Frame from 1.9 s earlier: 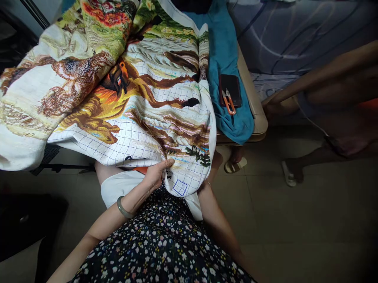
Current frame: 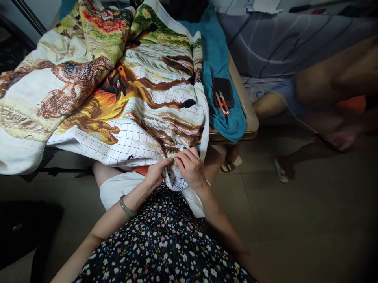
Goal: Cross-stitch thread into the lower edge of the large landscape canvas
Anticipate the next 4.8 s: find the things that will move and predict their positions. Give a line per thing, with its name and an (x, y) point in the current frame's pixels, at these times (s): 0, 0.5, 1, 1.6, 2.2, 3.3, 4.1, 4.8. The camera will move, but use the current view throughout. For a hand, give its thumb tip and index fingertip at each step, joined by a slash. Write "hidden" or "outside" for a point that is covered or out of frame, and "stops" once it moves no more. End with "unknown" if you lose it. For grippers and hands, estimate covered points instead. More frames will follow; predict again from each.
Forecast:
needle with pale thread: (175, 157) (242, 146) (180, 160) (177, 160) (174, 162) (173, 162) (177, 157) (205, 157)
right hand: (176, 157)/(172, 157) (254, 144)/(247, 150) (183, 163)/(181, 161) (179, 162)/(174, 162) (174, 163)/(174, 164) (175, 163)/(174, 164) (177, 156)/(179, 154) (221, 150)/(218, 157)

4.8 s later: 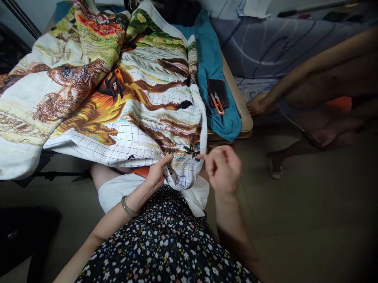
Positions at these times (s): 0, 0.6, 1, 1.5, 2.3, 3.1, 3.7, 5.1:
needle with pale thread: (202, 156) (176, 160) (176, 161) (173, 162) (174, 156) (178, 160) (176, 160) (174, 162)
right hand: (218, 149)/(215, 155) (180, 163)/(173, 160) (176, 163)/(174, 163) (175, 164)/(174, 165) (182, 152)/(181, 155) (182, 163)/(175, 159) (179, 162)/(174, 163) (176, 162)/(174, 163)

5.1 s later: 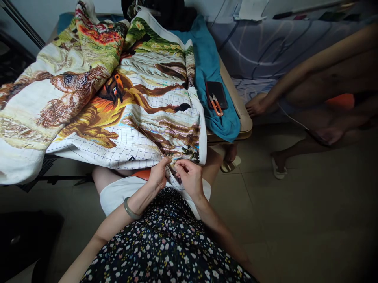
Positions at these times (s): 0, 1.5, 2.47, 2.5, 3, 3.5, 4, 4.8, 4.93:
needle with pale thread: (174, 164) (174, 157) (179, 163) (179, 163) (177, 163) (175, 164) (174, 164) (189, 154) (218, 151)
right hand: (176, 164)/(174, 165) (177, 157)/(174, 156) (181, 166)/(176, 164) (181, 166)/(176, 163) (180, 164)/(175, 164) (176, 166)/(176, 168) (177, 165)/(175, 167) (202, 148)/(201, 150) (245, 139)/(239, 144)

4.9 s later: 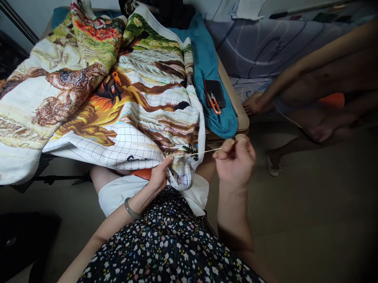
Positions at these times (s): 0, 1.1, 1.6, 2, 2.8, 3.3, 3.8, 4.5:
needle with pale thread: (217, 149) (178, 160) (175, 162) (175, 161) (191, 153) (188, 158) (178, 160) (176, 162)
right hand: (244, 137)/(238, 141) (180, 162)/(175, 162) (176, 164)/(176, 166) (176, 163)/(176, 164) (204, 146)/(202, 149) (188, 159)/(187, 162) (183, 162)/(177, 161) (177, 164)/(177, 166)

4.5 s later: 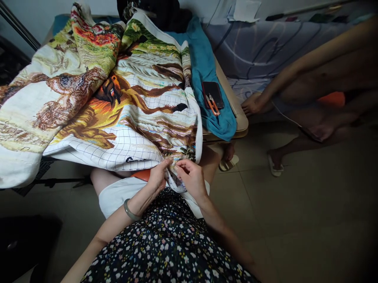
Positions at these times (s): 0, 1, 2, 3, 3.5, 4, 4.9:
needle with pale thread: (175, 164) (174, 164) (174, 163) (174, 157) (225, 141) (178, 163) (175, 164)
right hand: (176, 166)/(176, 168) (176, 166)/(174, 165) (176, 164)/(174, 166) (175, 158)/(173, 157) (252, 136)/(248, 144) (180, 165)/(176, 164) (176, 166)/(174, 167)

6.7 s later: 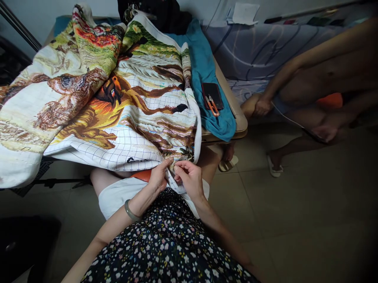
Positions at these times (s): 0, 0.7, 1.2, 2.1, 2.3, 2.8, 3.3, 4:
needle with pale thread: (174, 164) (174, 164) (174, 163) (174, 163) (174, 163) (174, 157) (218, 143) (177, 163)
right hand: (175, 166)/(175, 166) (175, 166)/(174, 166) (175, 165)/(175, 166) (175, 166)/(174, 166) (175, 165)/(174, 166) (175, 159)/(174, 158) (244, 140)/(242, 145) (181, 165)/(174, 163)

